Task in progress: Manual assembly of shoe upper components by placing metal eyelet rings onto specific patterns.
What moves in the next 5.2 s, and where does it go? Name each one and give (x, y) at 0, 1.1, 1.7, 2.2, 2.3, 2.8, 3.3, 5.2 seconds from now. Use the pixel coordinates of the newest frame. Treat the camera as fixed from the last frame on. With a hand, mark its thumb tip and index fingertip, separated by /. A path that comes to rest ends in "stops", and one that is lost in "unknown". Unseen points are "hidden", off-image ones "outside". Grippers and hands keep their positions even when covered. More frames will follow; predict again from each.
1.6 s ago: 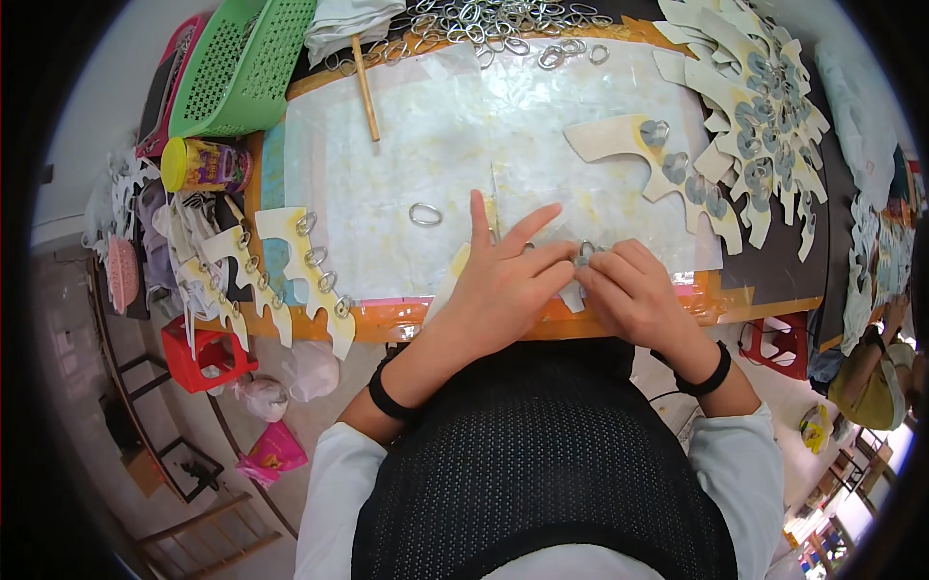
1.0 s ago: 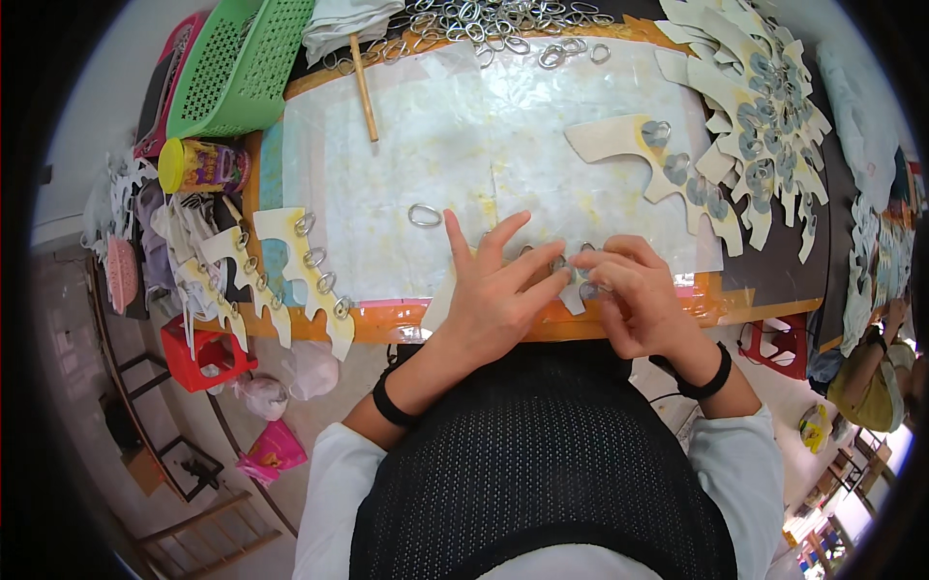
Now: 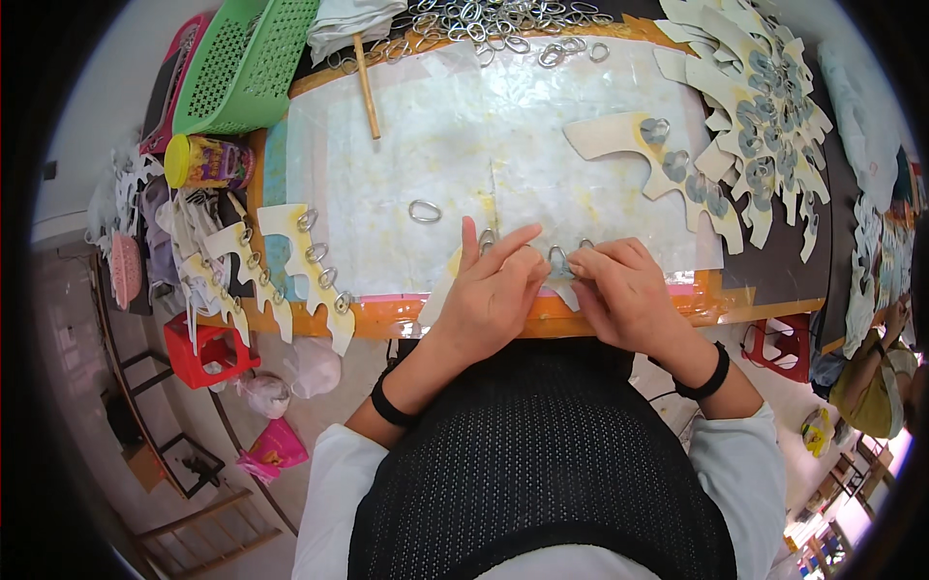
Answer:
cream shoe upper piece with metal rings: (540, 273) (521, 271) (515, 277) (500, 268) (501, 274) (503, 262) (492, 254) (499, 240)
left hand: (538, 275)/(541, 255) (539, 294)/(549, 277) (530, 311)/(537, 291) (527, 277)/(540, 276) (516, 282)/(534, 279) (527, 283)/(535, 273) (530, 272)/(527, 255) (496, 243)/(508, 249)
right hand: (586, 282)/(576, 253) (594, 302)/(579, 274) (580, 273)/(585, 256) (563, 289)/(578, 231) (561, 297)/(574, 232) (551, 287)/(546, 241) (523, 294)/(540, 242) (553, 258)/(567, 175)

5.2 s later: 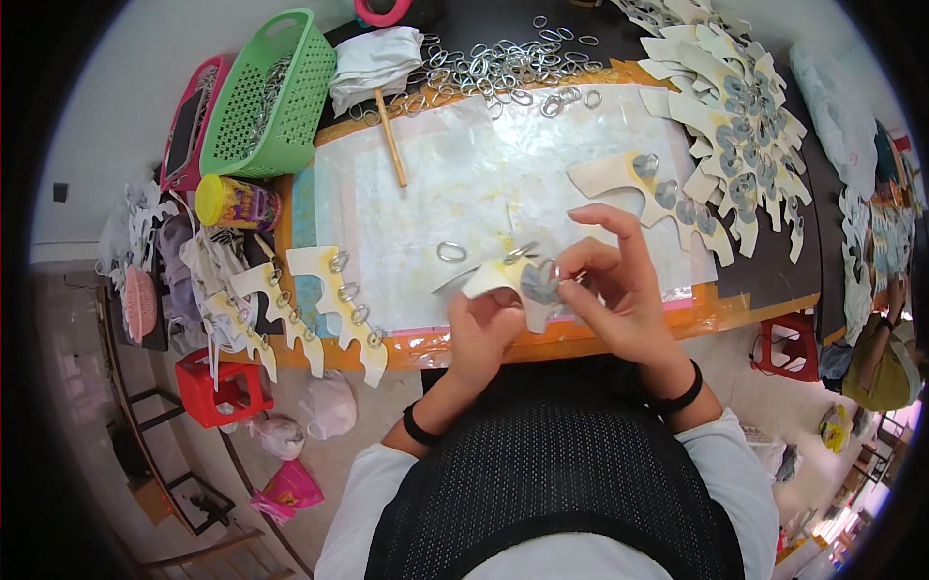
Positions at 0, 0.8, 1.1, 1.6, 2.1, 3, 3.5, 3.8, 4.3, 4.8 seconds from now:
cream shoe upper piece with metal rings: (514, 275) (508, 262) (503, 262) (516, 286) (545, 284) (553, 297) (554, 294) (552, 293) (549, 295) (548, 301)
left hand: (511, 279)/(522, 284) (508, 271)/(508, 273) (502, 279)/(495, 267) (444, 319)/(427, 269) (546, 290)/(551, 250) (543, 298)/(550, 286) (537, 307)/(558, 283) (540, 308)/(551, 286) (535, 306)/(537, 301) (532, 295)/(541, 282)
right hand: (565, 288)/(572, 212) (547, 268)/(544, 252) (537, 267)/(534, 250) (556, 291)/(554, 283) (569, 283)/(569, 276) (594, 302)/(581, 286) (598, 306)/(568, 275) (588, 300)/(568, 264) (588, 308)/(561, 278) (588, 314)/(560, 285)

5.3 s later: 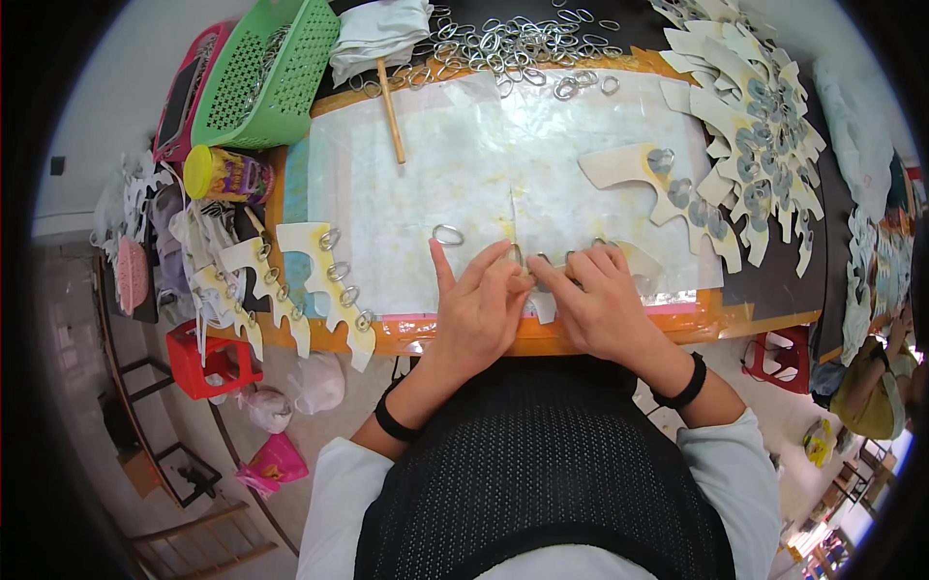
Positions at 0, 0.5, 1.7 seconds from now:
cream shoe upper piece with metal rings: (540, 287) (548, 283) (520, 271)
left hand: (523, 286)/(521, 264) (530, 315)/(547, 292) (534, 280)/(541, 287)
right hand: (569, 293)/(543, 258) (570, 313)/(568, 289) (564, 304)/(575, 281)

